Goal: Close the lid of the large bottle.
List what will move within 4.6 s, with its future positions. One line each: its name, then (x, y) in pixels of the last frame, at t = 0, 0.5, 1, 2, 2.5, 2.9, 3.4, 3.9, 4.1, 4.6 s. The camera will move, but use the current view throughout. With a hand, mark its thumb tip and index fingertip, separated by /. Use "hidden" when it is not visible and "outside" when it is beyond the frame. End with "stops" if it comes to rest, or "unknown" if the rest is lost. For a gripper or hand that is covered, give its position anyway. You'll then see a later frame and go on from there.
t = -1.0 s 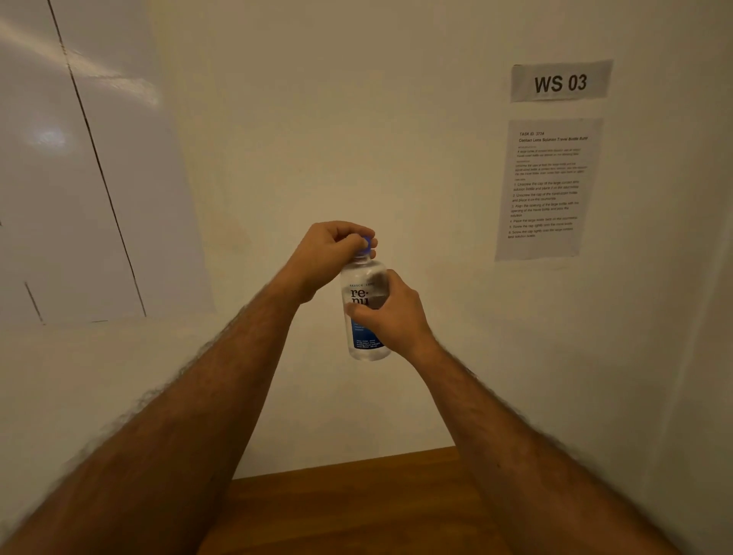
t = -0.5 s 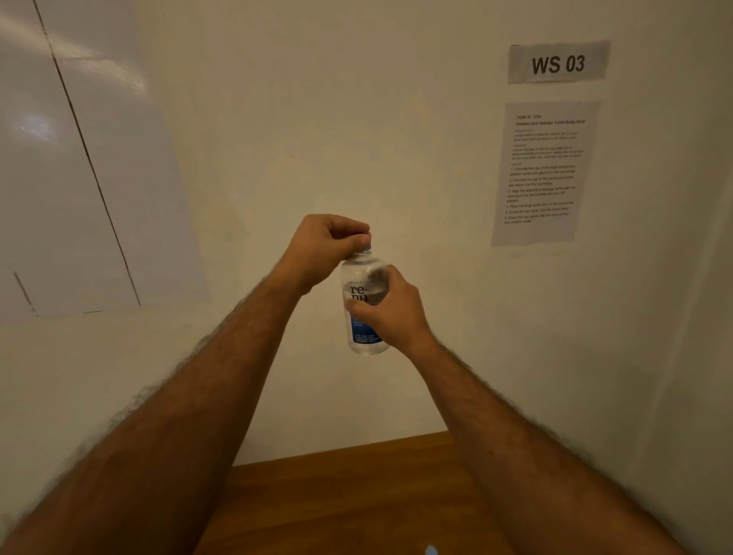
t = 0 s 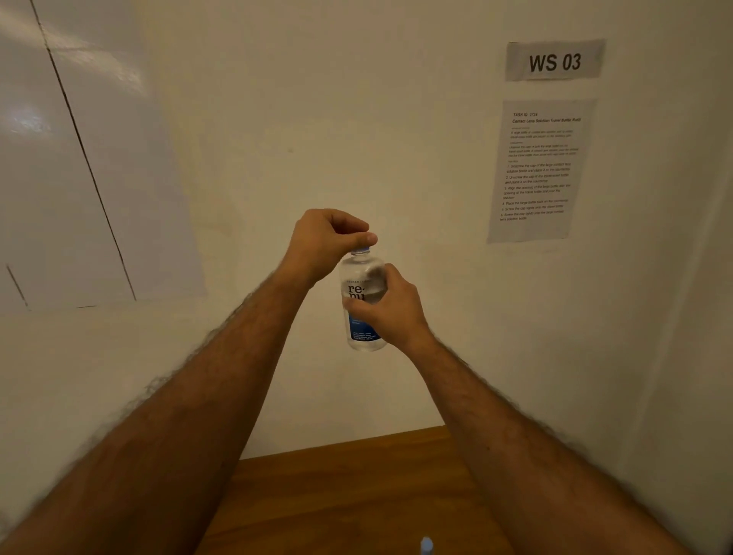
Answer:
large clear solution bottle with blue label: (364, 300) (369, 287) (371, 294) (368, 307) (368, 330) (369, 373) (373, 435) (377, 493) (377, 502) (377, 501)
dark blue bottle cap: (361, 238) (367, 224) (368, 233) (366, 252) (367, 282) (367, 329) (371, 399) (377, 464) (377, 476) (376, 477)
left hand: (375, 236)/(367, 230) (380, 212)/(378, 213) (369, 228)/(374, 222) (372, 258)/(361, 242) (369, 316)/(357, 297) (367, 359)/(358, 340) (362, 418)/(360, 404) (368, 482)/(365, 463) (369, 494)/(367, 473) (371, 496)/(363, 472)
right hand: (343, 300)/(364, 272) (348, 285)/(370, 257) (350, 295)/(371, 267) (346, 309)/(367, 282) (350, 336)/(370, 308) (372, 374)/(370, 352) (377, 442)/(377, 416) (382, 507)/(380, 473) (383, 518)/(381, 482) (386, 518)/(379, 481)

